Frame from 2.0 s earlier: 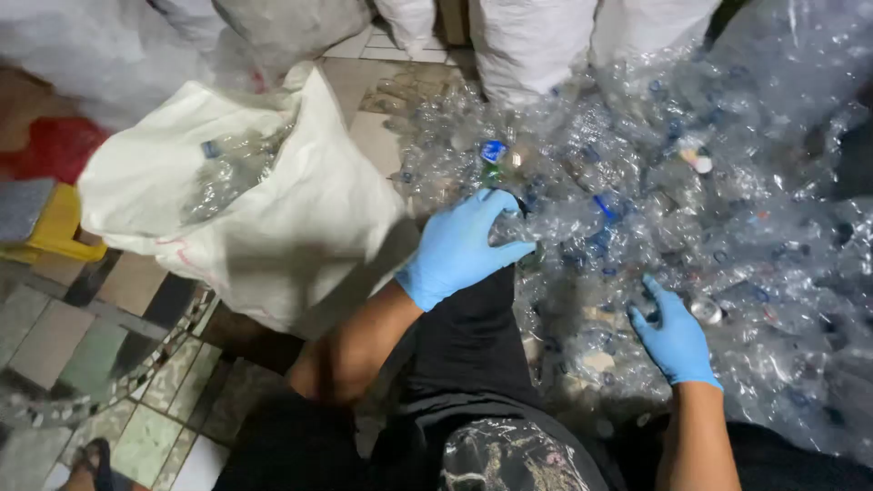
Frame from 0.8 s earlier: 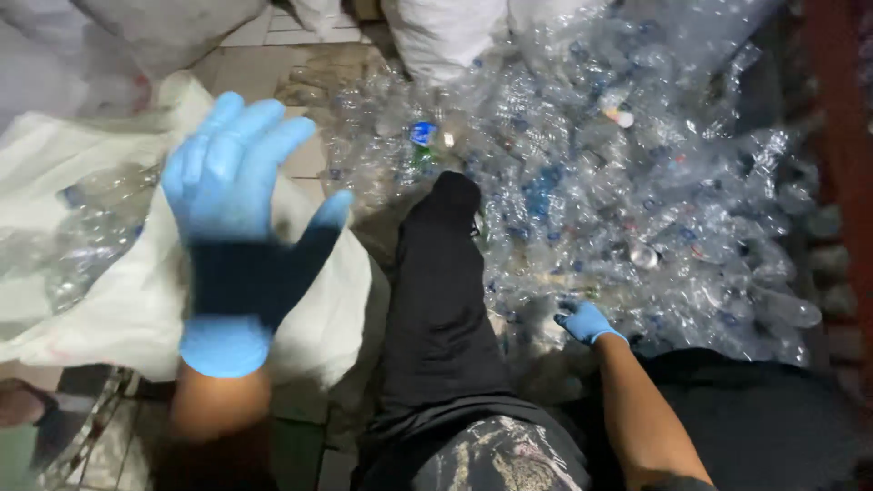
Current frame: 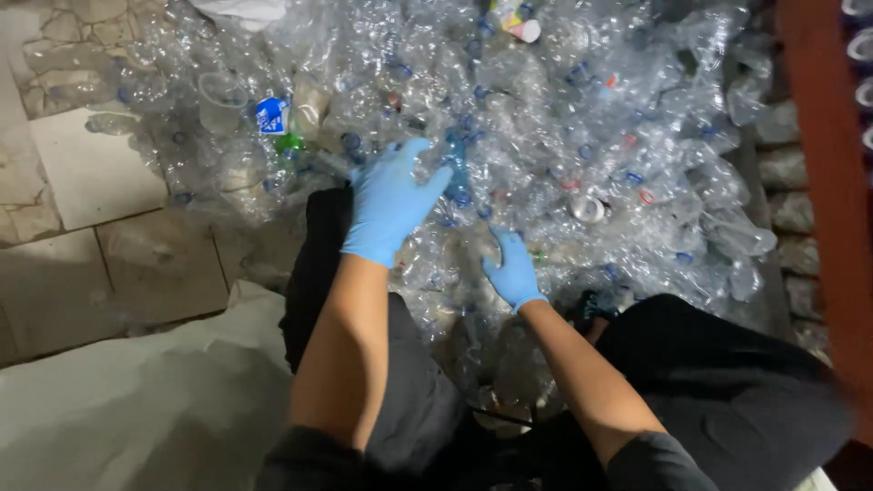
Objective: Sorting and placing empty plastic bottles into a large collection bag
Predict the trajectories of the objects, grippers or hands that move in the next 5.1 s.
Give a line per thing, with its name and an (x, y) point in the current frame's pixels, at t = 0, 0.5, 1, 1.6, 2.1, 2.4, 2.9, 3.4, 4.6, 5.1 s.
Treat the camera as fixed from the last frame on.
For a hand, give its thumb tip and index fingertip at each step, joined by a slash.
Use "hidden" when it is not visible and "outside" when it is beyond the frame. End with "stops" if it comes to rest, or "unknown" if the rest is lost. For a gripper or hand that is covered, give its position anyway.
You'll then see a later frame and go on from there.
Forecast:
clear plastic bottle with blue neck ring: hidden (478, 203) (536, 267) (512, 329) (509, 324) (504, 344) (517, 336) outside hidden hidden
left hand: (449, 172)/(429, 147) (476, 205)/(463, 156) (546, 311)/(520, 279) (517, 371)/(505, 333) (500, 341)/(494, 323) (527, 345)/(503, 315) (542, 390)/(532, 337) outside outside/(143, 490) (481, 278)/(476, 262)
right hand: (486, 259)/(490, 228) (490, 205)/(494, 188) (598, 307)/(609, 237) (520, 344)/(536, 318) (513, 344)/(524, 314) (537, 336)/(513, 315) (542, 325)/(541, 316) (529, 335)/(514, 289) (522, 325)/(518, 299) (562, 256)/(571, 223)

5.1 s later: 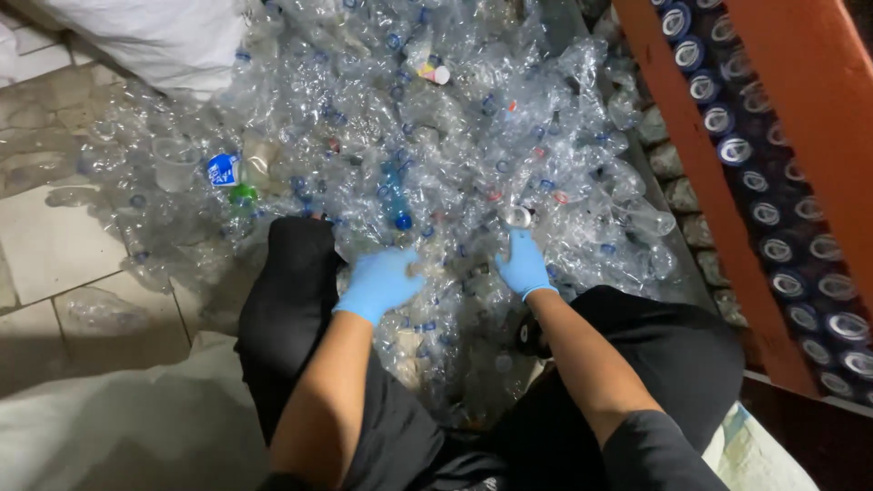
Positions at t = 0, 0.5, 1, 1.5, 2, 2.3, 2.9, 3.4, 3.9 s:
clear plastic bottle with red neck ring: hidden (485, 222) (438, 234) (503, 366) (504, 349) (511, 414) (498, 326) (497, 364) (471, 362)
left hand: (419, 275)/(416, 264) (456, 262)/(455, 244) (461, 263)/(458, 252) (489, 347)/(516, 347) (501, 369)/(505, 365) (475, 432)/(514, 426) (495, 350)/(474, 287) (497, 391)/(507, 349) (463, 393)/(466, 358)
right hand: (500, 255)/(504, 226) (510, 208)/(512, 209) (470, 290)/(479, 271) (506, 334)/(509, 331) (496, 300)/(504, 306) (537, 374)/(527, 373) (512, 272)/(521, 281) (488, 351)/(500, 348) (463, 334)/(471, 334)

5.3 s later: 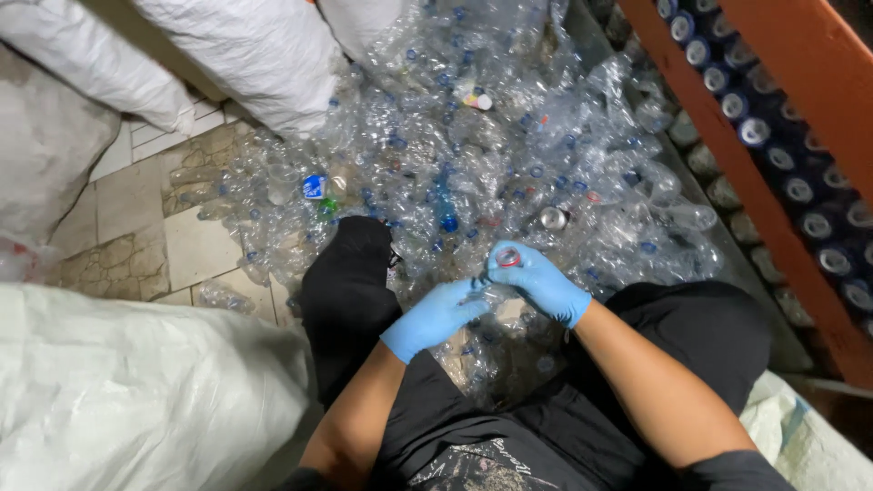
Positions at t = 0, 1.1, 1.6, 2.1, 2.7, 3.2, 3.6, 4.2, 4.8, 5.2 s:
clear plastic bottle with red neck ring: (488, 286) outside outside stops
clear plastic bottle with red neck ring: hidden hidden hidden hidden (587, 245) (553, 224) (422, 228) (504, 348) (518, 312) (517, 348)
left hand: (494, 305)/(496, 290) outside (98, 416)/outside (450, 244)/(447, 229) (460, 300)/(459, 284) (474, 276)/(470, 255) (461, 268)/(461, 250) (500, 361)/(528, 380) (516, 376)/(506, 366) (519, 424)/(528, 427)
right hand: (486, 277)/(487, 262) (501, 311)/(503, 298) (508, 318)/(512, 307) (523, 298)/(528, 281) (560, 261)/(578, 269) (543, 243)/(548, 246) (460, 280)/(458, 255) (523, 327)/(497, 311) (522, 307)/(502, 280) (529, 330)/(502, 312)

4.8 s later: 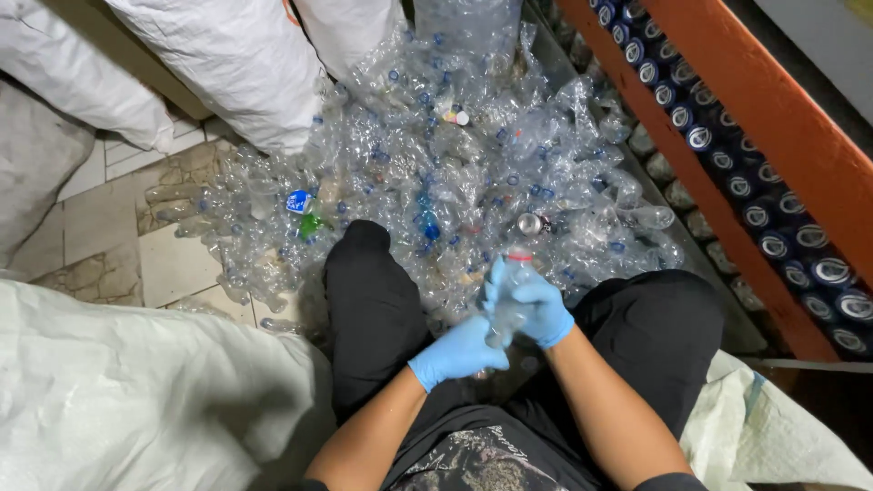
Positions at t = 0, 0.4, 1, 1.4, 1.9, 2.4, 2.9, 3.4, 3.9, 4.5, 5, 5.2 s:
clear plastic bottle with red neck ring: (507, 303) (509, 332) (500, 278) (497, 336) (509, 290) (501, 299) (521, 368) (436, 283) outside outside hidden hidden
left hand: (508, 365)/(497, 357) (515, 403)/(523, 406) (493, 309)/(483, 286) (490, 403)/(486, 386) (514, 332)/(498, 295) (503, 335)/(486, 349) (515, 419)/(498, 425) (418, 334)/(397, 298) outside outside (402, 183)/(387, 155) (412, 209)/(401, 189)
right hand: (511, 295)/(492, 271) (520, 315)/(493, 300) (500, 250)/(505, 242) (514, 331)/(496, 312) (515, 252)/(516, 245) (498, 285)/(495, 262) (551, 368)/(528, 364) (529, 283)/(488, 247) (484, 258)/(468, 255) (479, 270)/(468, 272) (487, 353)/(484, 327) (485, 356)/(500, 323)

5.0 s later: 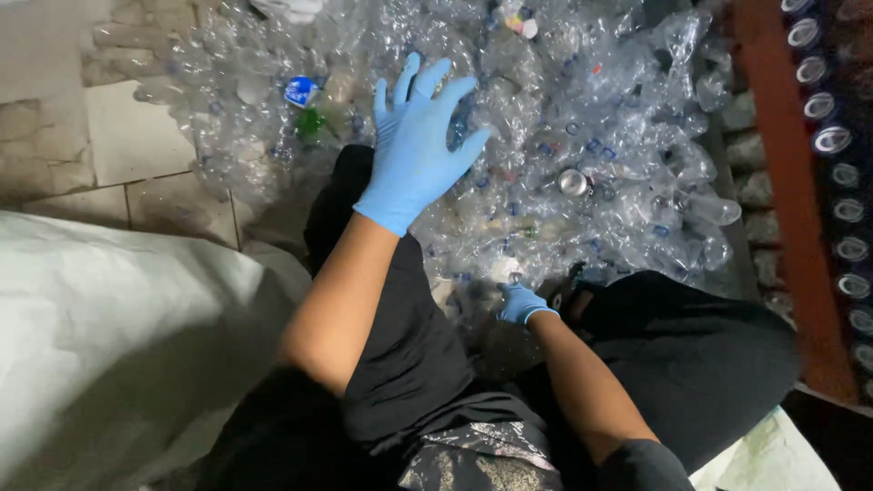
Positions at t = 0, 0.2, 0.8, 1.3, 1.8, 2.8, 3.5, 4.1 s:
clear crumpled plastic bottle: hidden hidden hidden (554, 184) (577, 280) (576, 251) (585, 278) (576, 255)
left hand: (488, 131)/(474, 85) (468, 152)/(457, 122) (490, 150)/(479, 125) (528, 228)/(550, 153) (566, 298)/(584, 295) (587, 287)/(576, 282) (577, 286)/(583, 319) (589, 280)/(577, 281)
right hand: (497, 315)/(497, 285) (494, 316)/(514, 282) (498, 296)/(509, 293) (581, 161)/(581, 164) (621, 263)/(584, 215) (582, 220)/(580, 219) (642, 259)/(595, 232) (592, 196)/(598, 212)

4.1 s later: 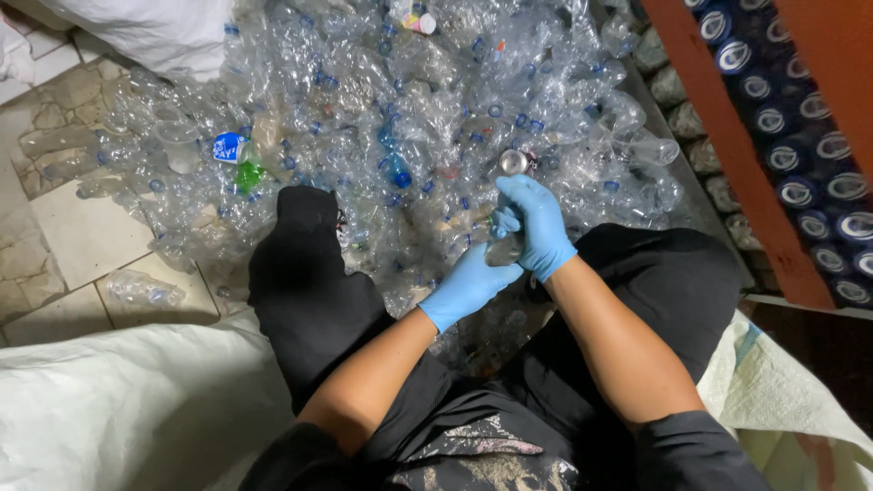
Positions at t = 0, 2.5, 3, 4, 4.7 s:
clear plastic bottle with red neck ring: hidden hidden hidden (459, 145) (486, 200)
left hand: (526, 263)/(515, 267) outside (410, 127)/(407, 117) (430, 161)/(431, 83) (527, 217)/(516, 231)
right hand: (501, 182)/(512, 196) (478, 291)/(483, 278) (459, 284)/(463, 265) (461, 124)/(456, 125) (501, 174)/(460, 142)

